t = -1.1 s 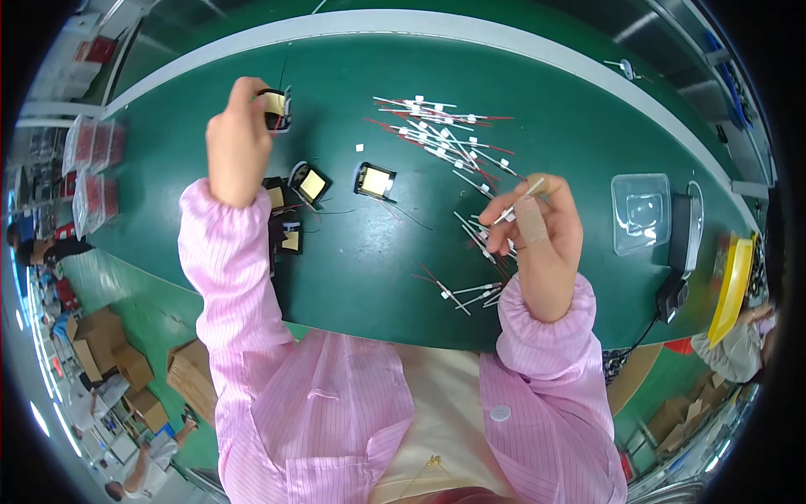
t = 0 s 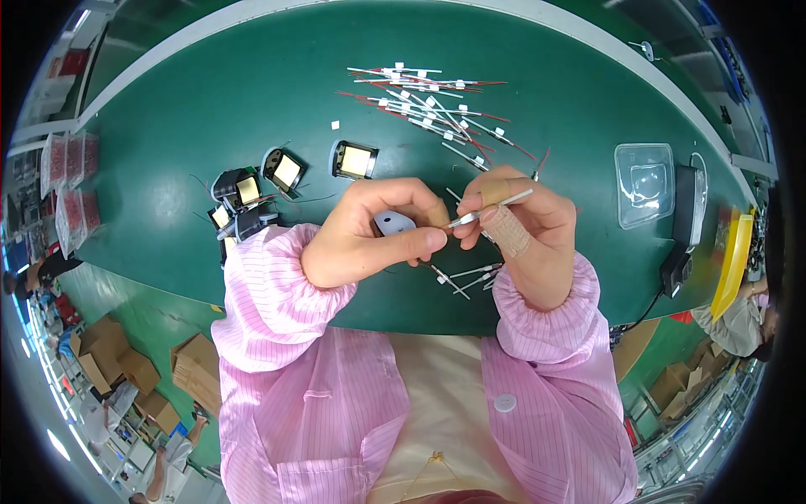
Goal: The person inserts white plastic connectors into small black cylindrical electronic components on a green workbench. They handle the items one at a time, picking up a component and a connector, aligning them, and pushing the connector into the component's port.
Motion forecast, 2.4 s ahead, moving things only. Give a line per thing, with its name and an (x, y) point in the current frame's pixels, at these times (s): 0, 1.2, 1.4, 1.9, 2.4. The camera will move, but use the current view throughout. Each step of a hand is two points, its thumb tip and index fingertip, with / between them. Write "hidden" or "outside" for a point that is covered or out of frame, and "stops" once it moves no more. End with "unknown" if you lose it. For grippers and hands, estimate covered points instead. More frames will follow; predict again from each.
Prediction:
white sleeved connector with red wire: (486, 212) (477, 235) (502, 209) (502, 213) (498, 222)
left hand: (439, 242)/(441, 230) (436, 254)/(453, 246) (428, 241)/(438, 238) (424, 232)/(434, 226) (432, 234)/(434, 232)
right hand: (484, 215)/(468, 203) (476, 234)/(465, 227) (509, 208)/(499, 195) (461, 229)/(461, 212) (455, 232)/(455, 220)

